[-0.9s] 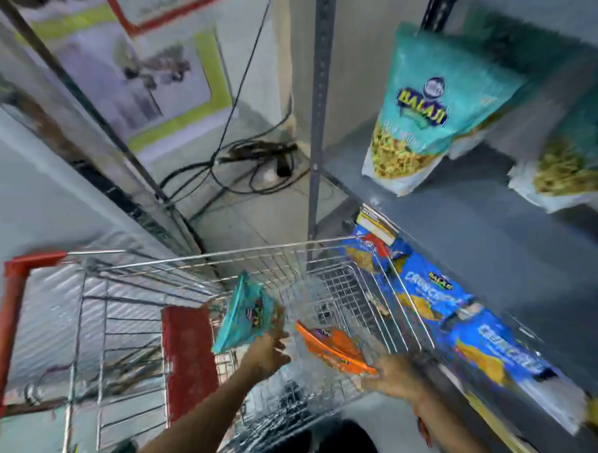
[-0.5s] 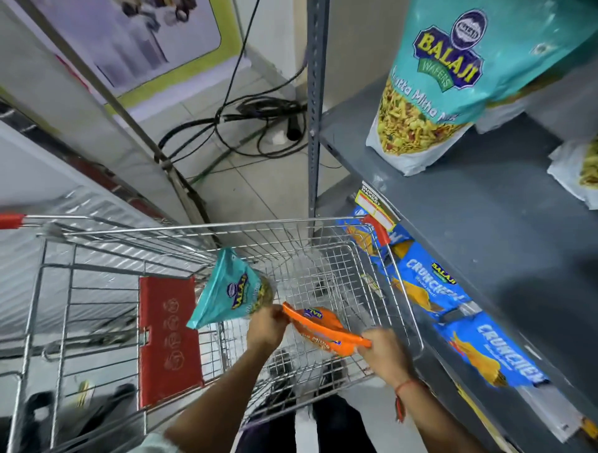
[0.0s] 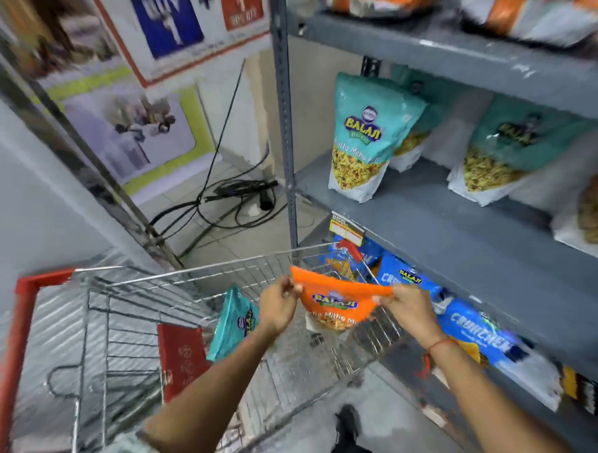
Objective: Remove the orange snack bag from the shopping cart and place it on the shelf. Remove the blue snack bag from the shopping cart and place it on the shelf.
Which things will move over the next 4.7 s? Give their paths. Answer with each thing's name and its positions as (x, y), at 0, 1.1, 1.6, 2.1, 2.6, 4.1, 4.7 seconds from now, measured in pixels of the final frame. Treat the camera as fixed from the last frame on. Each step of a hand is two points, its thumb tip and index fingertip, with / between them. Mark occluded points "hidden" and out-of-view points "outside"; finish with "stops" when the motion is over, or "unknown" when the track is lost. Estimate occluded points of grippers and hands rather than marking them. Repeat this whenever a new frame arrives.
orange Balaji Tikha Mitha Mix snack bag: (336, 303) outside outside outside stops
teal Balaji Khatta Mitha Mix snack bag: (235, 323) (235, 323) (235, 323) (235, 323) (235, 323) (258, 303) (380, 201)
left hand: (301, 287)/(300, 290) outside outside outside (395, 198)/(388, 192) (236, 313)/(237, 318) (333, 134)/(327, 152)
right hand: (375, 300)/(386, 310) outside outside outside outside (283, 294)/(281, 296) (453, 178)/(457, 193)

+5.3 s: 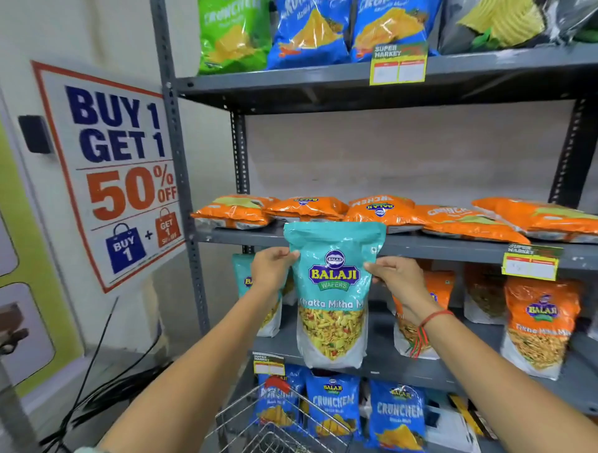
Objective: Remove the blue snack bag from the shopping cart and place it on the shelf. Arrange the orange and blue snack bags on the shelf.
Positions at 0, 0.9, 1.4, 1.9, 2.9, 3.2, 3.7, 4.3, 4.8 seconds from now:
teal Balaji Khatta Mitha Mix snack bag: (333, 292) (340, 297) (343, 302) (340, 304) (335, 305) stops
left hand: (298, 253)/(298, 258) (319, 279)/(319, 279) (335, 314)/(322, 304) (330, 331)/(319, 319) (404, 346)/(389, 330) (414, 344)/(399, 329) (423, 344)/(403, 328) (531, 359)/(505, 342) (520, 360)/(496, 343)
right hand: (364, 265)/(367, 271) (361, 286)/(362, 286) (350, 321)/(358, 312) (341, 342)/(347, 327) (436, 350)/(448, 342) (429, 351)/(432, 335) (435, 352)/(443, 334) (553, 370)/(563, 352) (553, 371)/(566, 356)

